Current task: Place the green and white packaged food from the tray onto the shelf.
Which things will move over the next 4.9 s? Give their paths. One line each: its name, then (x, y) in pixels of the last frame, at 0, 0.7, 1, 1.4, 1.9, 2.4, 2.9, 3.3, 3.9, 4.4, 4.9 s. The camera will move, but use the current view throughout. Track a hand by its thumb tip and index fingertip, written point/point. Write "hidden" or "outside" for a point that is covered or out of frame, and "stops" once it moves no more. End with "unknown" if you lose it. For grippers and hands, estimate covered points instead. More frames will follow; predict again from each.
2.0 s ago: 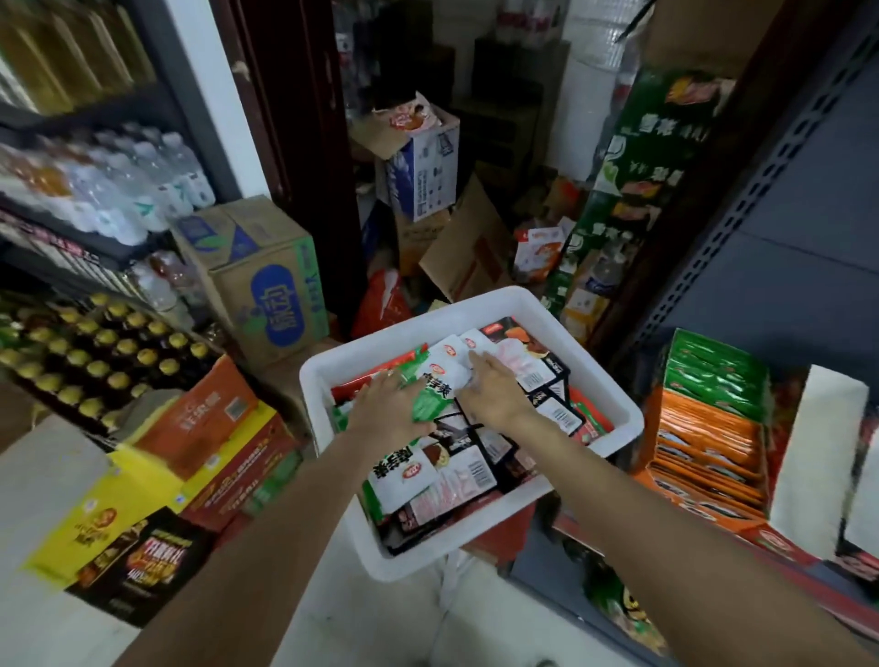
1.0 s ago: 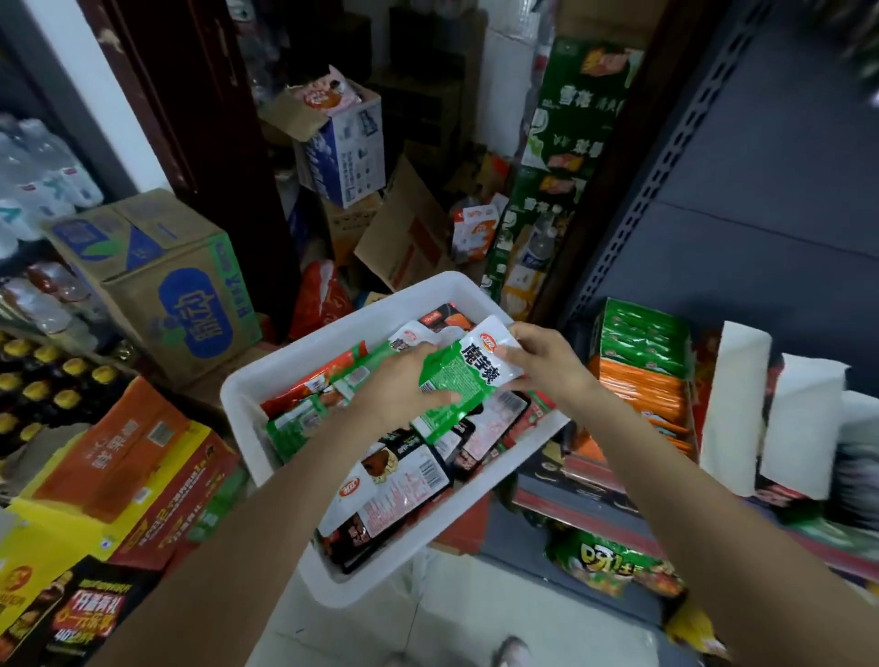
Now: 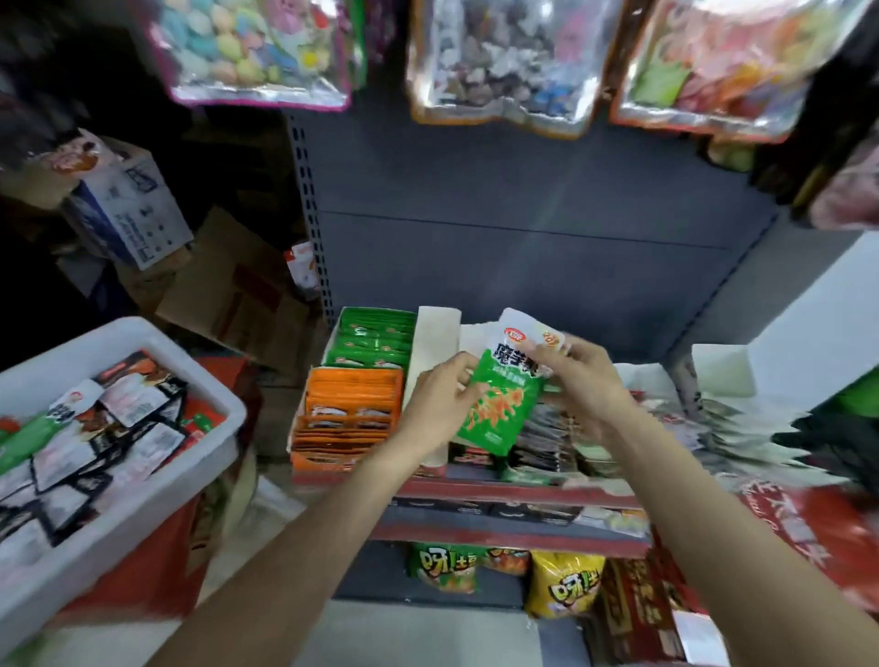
green and white snack packet: (507, 384) (567, 352) (565, 363) (543, 379) (538, 385) hidden hidden hidden hidden hidden hidden
pair of green and white snack packets: (48, 424) (48, 424) (48, 424) (48, 424) (48, 424) (48, 424) (48, 424) (48, 424) (53, 460) (157, 420) (213, 371)
left hand: (487, 382)/(483, 366) (529, 400)/(531, 388) (521, 390)/(526, 388) (511, 387)/(518, 388) (518, 393)/(521, 388) (430, 365)/(435, 358) (25, 456)/(38, 437) outside outside (37, 456)/(34, 426) (109, 411)/(137, 374)
right hand: (519, 349)/(519, 347) (587, 334)/(599, 350) (587, 349)/(604, 361) (559, 373)/(552, 382) (554, 387)/(549, 386) (476, 358)/(463, 355) (103, 440)/(104, 410) outside/(33, 452) outside/(61, 454) (146, 408)/(136, 397) (187, 373)/(178, 373)

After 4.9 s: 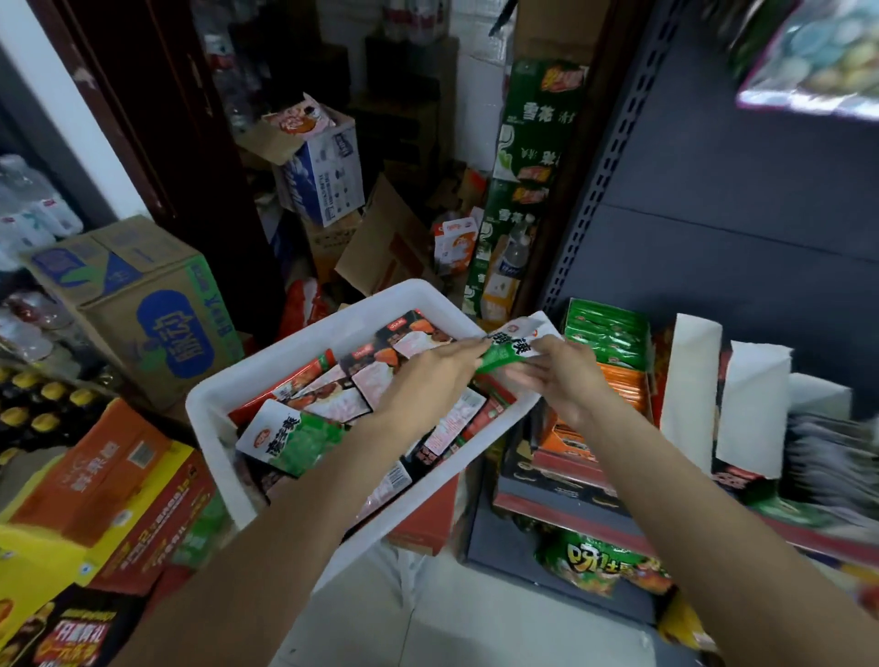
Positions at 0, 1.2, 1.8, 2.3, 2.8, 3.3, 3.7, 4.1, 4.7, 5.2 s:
pair of green and white snack packets: (512, 344) outside (859, 389) (835, 401) (802, 414) hidden hidden hidden hidden hidden
green and white snack packet: (290, 437) (290, 437) (290, 437) (290, 437) (290, 437) (290, 437) (290, 437) (332, 435) (344, 416) (373, 377)
red-orange snack packet: (284, 389) (284, 389) (284, 389) (284, 389) (284, 389) (284, 389) (284, 389) (284, 389) (284, 389) (310, 353)
left hand: (465, 366)/(485, 338) (820, 405)/(813, 395) (829, 431)/(821, 421) (809, 415)/(810, 416) (812, 420)/(813, 413) (740, 380)/(742, 369) (390, 418)/(382, 400) (353, 488)/(338, 410) (285, 405)/(283, 377) (265, 395)/(272, 378)
right hand: (531, 346)/(522, 344) outside outside outside (854, 407)/(837, 407) (784, 373)/(758, 362) (463, 413)/(451, 372) (350, 446)/(364, 418) (350, 423)/(368, 389) (396, 394)/(399, 400)

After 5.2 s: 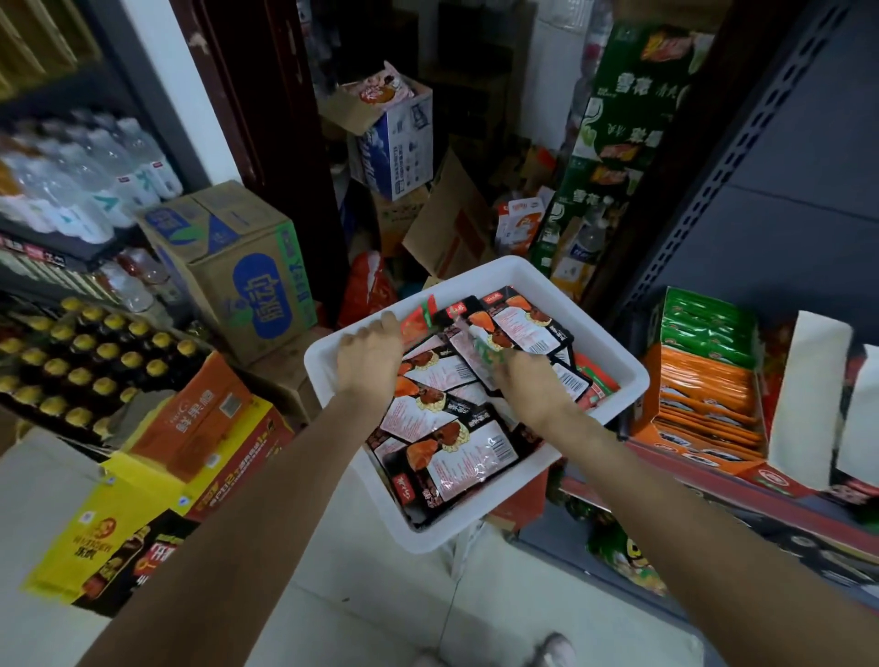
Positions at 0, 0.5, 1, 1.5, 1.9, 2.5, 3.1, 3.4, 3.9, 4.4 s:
green and white snack packet: (485, 349) (616, 328) (877, 361) outside outside outside outside stops
red-orange snack packet: (416, 322) (535, 319) (784, 333) outside outside outside (868, 404) (845, 426) (818, 472) (825, 480)
left hand: (375, 359)/(382, 342) (512, 287)/(510, 287) (778, 302)/(761, 302) outside outside outside (869, 404)/(875, 385) (847, 414)/(835, 398) (821, 459)/(822, 443) (843, 465)/(846, 445)
right hand: (503, 369)/(504, 375) (615, 355)/(612, 338) outside outside outside outside outside outside (864, 476)/(856, 472) outside/(876, 460)

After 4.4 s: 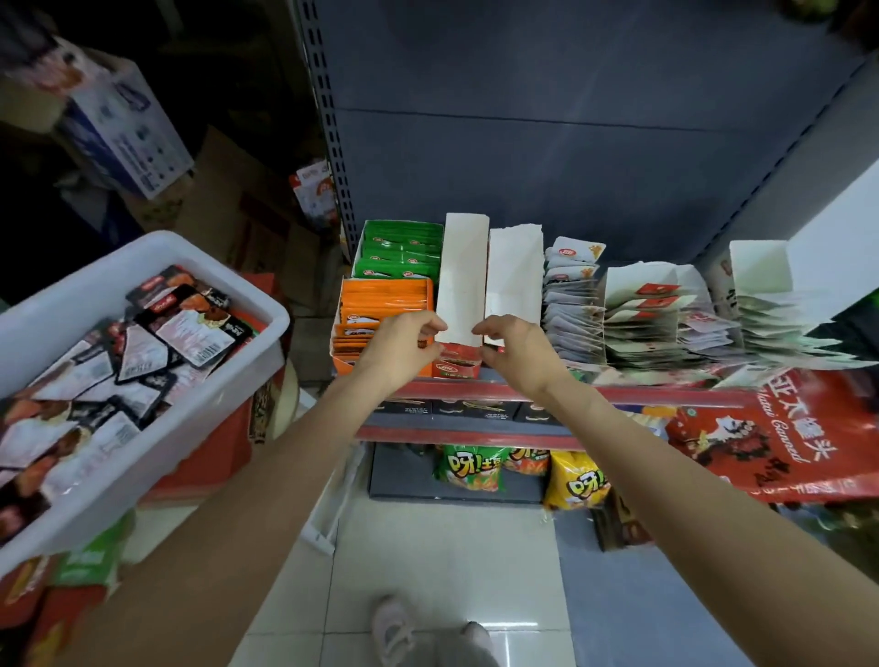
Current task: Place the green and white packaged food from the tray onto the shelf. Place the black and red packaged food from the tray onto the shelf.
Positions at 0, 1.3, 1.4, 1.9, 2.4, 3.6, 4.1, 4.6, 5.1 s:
black and red snack packet: hidden (124, 331) (124, 332) (31, 287) (104, 237) (514, 193) (515, 250) (521, 282) (515, 308)
black and red snack packet: hidden (182, 316) (182, 315) (172, 304) (219, 262) (545, 215) (533, 261) (529, 287) (516, 311)
left hand: (441, 342)/(446, 324) (90, 361)/(130, 348) (75, 346)/(117, 331) outside (69, 264)/(39, 247) (503, 215)/(512, 221) (509, 280)/(503, 262) (506, 297)/(507, 286) (500, 288)/(492, 286)
right hand: (481, 345)/(474, 328) (184, 342)/(188, 329) (184, 339)/(187, 331) (176, 303)/(158, 315) (204, 271)/(198, 246) (550, 213)/(556, 206) (547, 238)/(553, 219) (539, 259)/(553, 263) (520, 282)/(530, 280)

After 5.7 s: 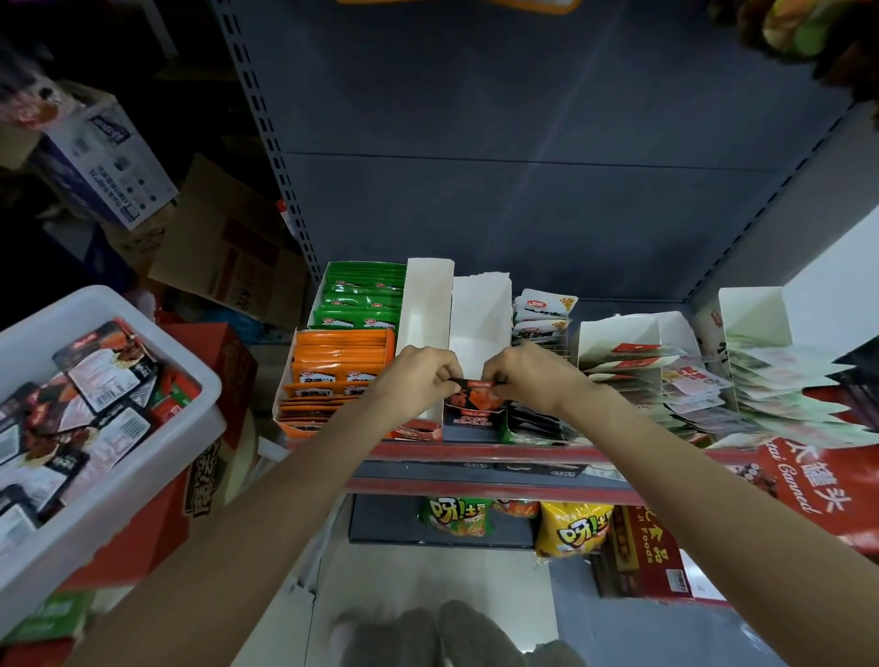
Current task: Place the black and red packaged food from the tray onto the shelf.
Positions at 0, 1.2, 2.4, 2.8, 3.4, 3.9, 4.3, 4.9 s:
black and red snack packet: hidden hidden outside (29, 370) (279, 307) (423, 273) (398, 281) (469, 297)
black and red snack packet: (106, 366) (106, 366) (95, 413) (147, 357) (382, 307) (437, 296) (421, 289) (475, 301)
left hand: (453, 385)/(460, 382) (3, 441)/(17, 428) outside outside (253, 331)/(242, 321) (395, 303)/(370, 263) (417, 295)/(424, 280) (449, 307)/(455, 296)
right hand: (491, 392)/(485, 391) (75, 432)/(80, 393) (42, 428)/(71, 405) (92, 395)/(108, 378) (364, 336)/(370, 323) (434, 317)/(435, 297) (408, 361)/(399, 294) (484, 296)/(490, 277)

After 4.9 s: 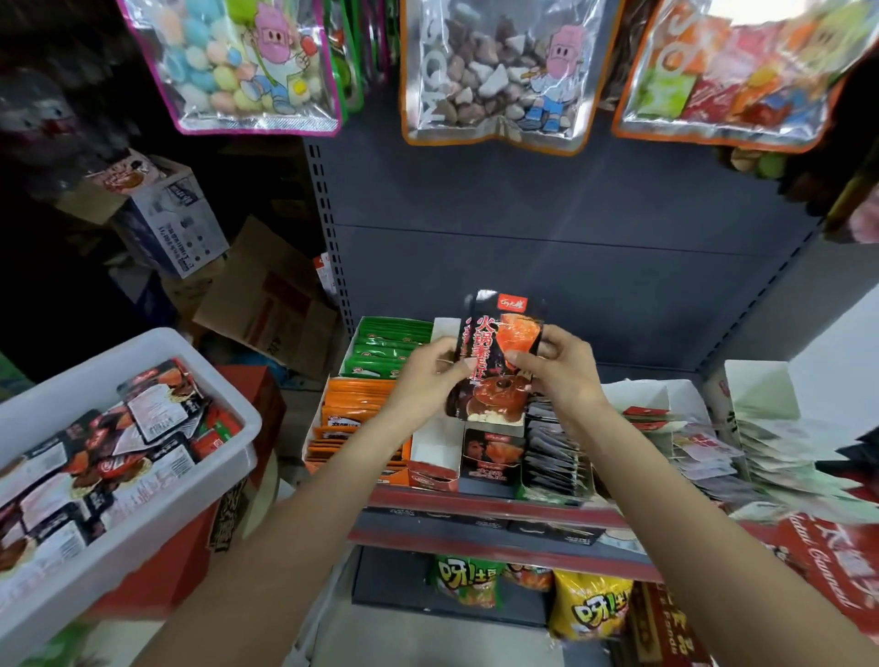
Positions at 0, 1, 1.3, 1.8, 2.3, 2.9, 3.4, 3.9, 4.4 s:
black and red snack packet: (490, 355) (497, 410) (498, 423) (493, 449) stops
black and red snack packet: (496, 359) (497, 410) (498, 423) (493, 449) stops
pair of black and red snack packets: (161, 399) (161, 399) (161, 399) (161, 399) (161, 399) (156, 404) (129, 395) (206, 384) (419, 357)
left hand: (473, 362)/(478, 353) (474, 406)/(472, 403) (474, 406)/(482, 406) (463, 411)/(469, 406) (170, 398)/(181, 383) (84, 447)/(100, 418) (55, 408)/(76, 404) (158, 369)/(150, 354) (390, 346)/(385, 340)
right hand: (504, 354)/(510, 338) (514, 404)/(510, 403) (514, 420)/(510, 425) (506, 412)/(494, 412) (246, 400)/(237, 376) (136, 441)/(148, 409) (108, 384)/(92, 398) (174, 381)/(192, 382) (409, 371)/(414, 361)

